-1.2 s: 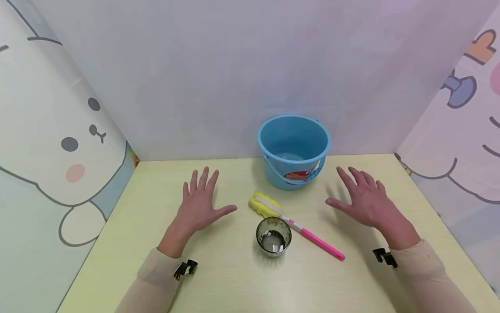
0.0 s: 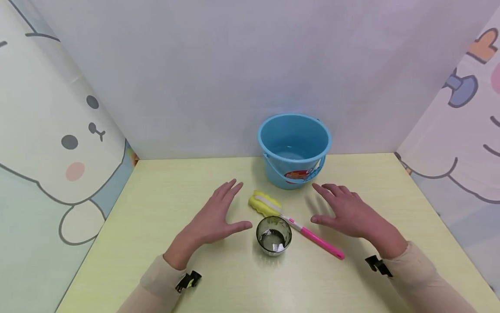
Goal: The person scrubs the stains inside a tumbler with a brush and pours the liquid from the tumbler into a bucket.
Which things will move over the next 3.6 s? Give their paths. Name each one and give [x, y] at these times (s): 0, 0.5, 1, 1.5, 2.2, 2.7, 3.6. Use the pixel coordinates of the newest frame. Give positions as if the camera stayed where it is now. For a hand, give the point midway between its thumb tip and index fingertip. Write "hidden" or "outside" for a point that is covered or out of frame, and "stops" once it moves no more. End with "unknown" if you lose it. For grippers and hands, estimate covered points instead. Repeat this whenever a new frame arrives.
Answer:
yellow sponge brush with pink handle: [296, 226] [296, 226] [296, 226] [296, 224] [299, 215] [309, 208] [327, 186]
left hand: [247, 205] [261, 227] [270, 237] [273, 237] [274, 238] [274, 239] [273, 234]
right hand: [315, 205] [307, 215] [299, 224] [300, 229] [311, 226] [319, 216] [341, 190]

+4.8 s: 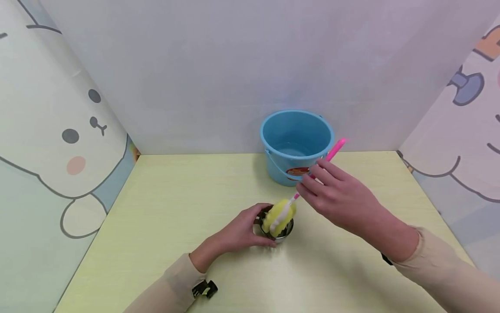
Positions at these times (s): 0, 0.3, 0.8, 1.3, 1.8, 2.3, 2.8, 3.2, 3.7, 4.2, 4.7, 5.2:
yellow sponge brush with pink handle: [303, 190] [293, 192] [287, 193] [284, 193] [286, 193] [288, 194] [288, 195] [288, 195] [289, 193] [293, 192] stops
right hand: [311, 188] [300, 191] [290, 197] [286, 197] [290, 198] [291, 203] [290, 200] [291, 198] [294, 200] [297, 205] [295, 203] [298, 198]

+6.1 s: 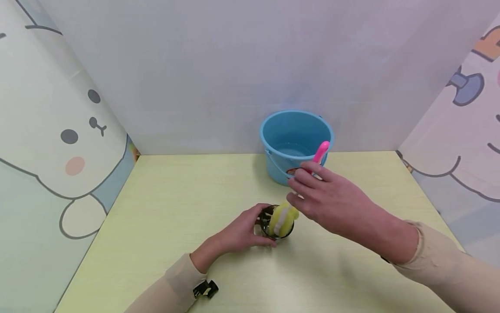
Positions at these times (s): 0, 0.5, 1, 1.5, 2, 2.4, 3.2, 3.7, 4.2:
yellow sponge brush with pink handle: [301, 187] [302, 189] [305, 189] [310, 187] [314, 187] [314, 191] [318, 189] [324, 191] [320, 195]
right hand: [304, 200] [303, 203] [307, 199] [312, 197] [317, 200] [320, 203] [321, 197] [328, 202] [324, 208]

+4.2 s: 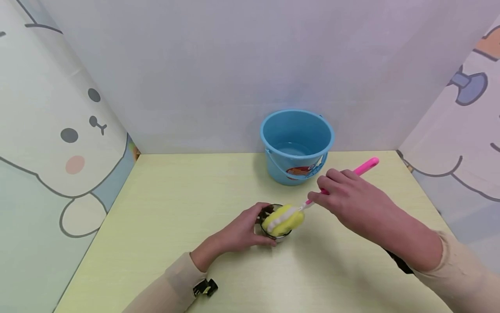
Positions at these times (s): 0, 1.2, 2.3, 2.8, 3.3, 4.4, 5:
yellow sponge brush with pink handle: [320, 195] [327, 191] [340, 190] [343, 188] [340, 190] [345, 190] [346, 190]
right hand: [325, 207] [334, 198] [349, 196] [353, 195] stops

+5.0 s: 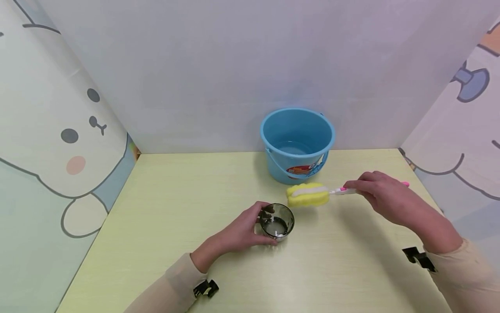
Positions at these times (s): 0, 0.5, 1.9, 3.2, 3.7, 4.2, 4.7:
yellow sponge brush with pink handle: [347, 190] [346, 192] [331, 203] [331, 207] stops
right hand: [356, 196] [353, 197] [339, 206] [343, 192] [349, 159] [347, 136] [342, 119]

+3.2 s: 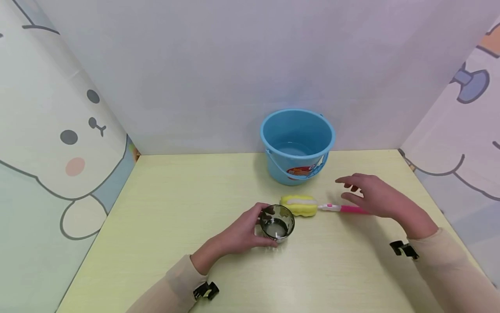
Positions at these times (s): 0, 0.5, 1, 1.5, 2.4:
right hand: [343, 193] [349, 160] [347, 137] [342, 120] [332, 119]

